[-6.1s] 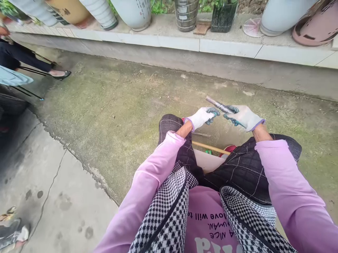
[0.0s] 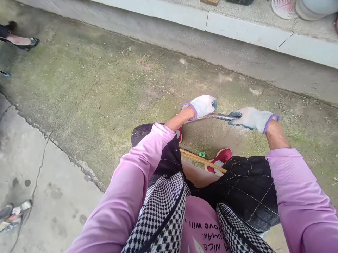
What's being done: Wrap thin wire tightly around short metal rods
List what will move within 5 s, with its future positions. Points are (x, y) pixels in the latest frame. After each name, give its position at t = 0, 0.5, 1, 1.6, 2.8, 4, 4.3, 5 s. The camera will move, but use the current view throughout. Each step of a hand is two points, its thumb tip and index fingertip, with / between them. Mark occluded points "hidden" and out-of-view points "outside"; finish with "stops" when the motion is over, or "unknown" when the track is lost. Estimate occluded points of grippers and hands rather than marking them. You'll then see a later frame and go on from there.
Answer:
thick wire-wrapped rod: (227, 117) (231, 102) (229, 102) (230, 102) (235, 108) (248, 93) (247, 93) (253, 93)
left hand: (211, 109)/(212, 111) (221, 102)/(222, 101) (224, 98)/(222, 94) (226, 96)/(224, 93) (223, 103)/(220, 103) (227, 93)/(225, 94) (227, 79)/(221, 89) (232, 102)/(232, 106)
right hand: (227, 126)/(232, 124) (222, 109)/(229, 108) (219, 113)/(226, 108) (218, 111)/(225, 107) (231, 121)/(232, 112) (241, 106)/(241, 94) (240, 107)/(240, 95) (245, 109)/(248, 94)

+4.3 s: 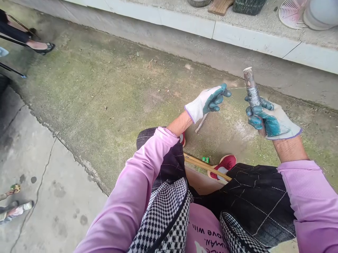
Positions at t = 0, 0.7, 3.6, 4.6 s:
thick wire-wrapped rod: (254, 100) (260, 101) (227, 142) (225, 141)
thin short rod: (201, 124) hidden (208, 146) hidden
left hand: (233, 85)/(227, 96) (238, 108)/(238, 113) (217, 140)/(218, 139) (214, 139)/(216, 139)
right hand: (247, 114)/(246, 101) (252, 117)/(255, 101) (225, 135)/(230, 134) (228, 147)/(228, 146)

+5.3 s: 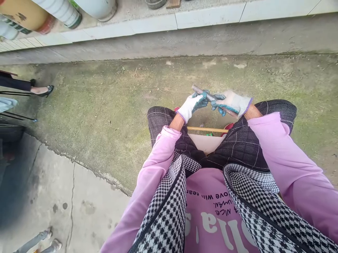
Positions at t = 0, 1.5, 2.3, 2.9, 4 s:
thick wire-wrapped rod: (213, 100) (196, 95) (199, 97) (204, 107) (205, 103)
thin short rod: hidden (208, 120) (215, 116) (221, 113) (211, 118)
left hand: (208, 93)/(206, 93) (200, 101)/(198, 99) (201, 106)/(201, 102) (205, 116)/(207, 115) (204, 111)/(206, 108)
right hand: (205, 105)/(210, 105) (202, 103)/(202, 107) (203, 108)/(207, 108) (212, 102)/(213, 104) (207, 104)/(210, 105)

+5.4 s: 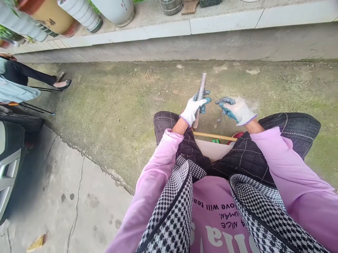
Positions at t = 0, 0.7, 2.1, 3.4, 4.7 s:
thick wire-wrapped rod: (200, 98) (198, 100) (202, 99) (205, 100) (210, 102)
thin short rod: (224, 118) (223, 121) hidden (220, 121) (220, 124)
left hand: (210, 100)/(210, 93) (208, 95)/(206, 91) (214, 100)/(207, 95) (213, 108)/(211, 100) (215, 112)/(212, 109)
right hand: (216, 105)/(215, 104) (219, 105)/(214, 99) (215, 108)/(213, 109) (214, 108)/(219, 107) (217, 112)/(218, 114)

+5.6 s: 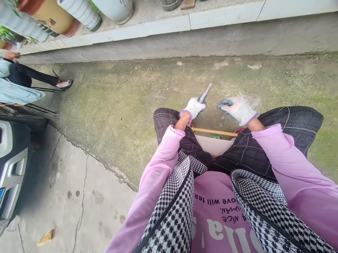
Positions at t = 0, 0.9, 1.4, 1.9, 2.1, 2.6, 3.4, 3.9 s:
thick wire-wrapped rod: (201, 99) (202, 99) (203, 99) (210, 102) (197, 96) (200, 95) (214, 94) (214, 91)
thin short rod: (222, 119) hidden hidden (222, 115) (218, 116) (209, 117) (204, 116) (205, 116)
right hand: (216, 107)/(218, 109) (223, 103)/(223, 105) (215, 107)/(217, 109) (220, 101)/(222, 104) (216, 103)/(219, 106) (217, 106)/(215, 104) (213, 101)/(216, 106) (221, 101)/(220, 99)

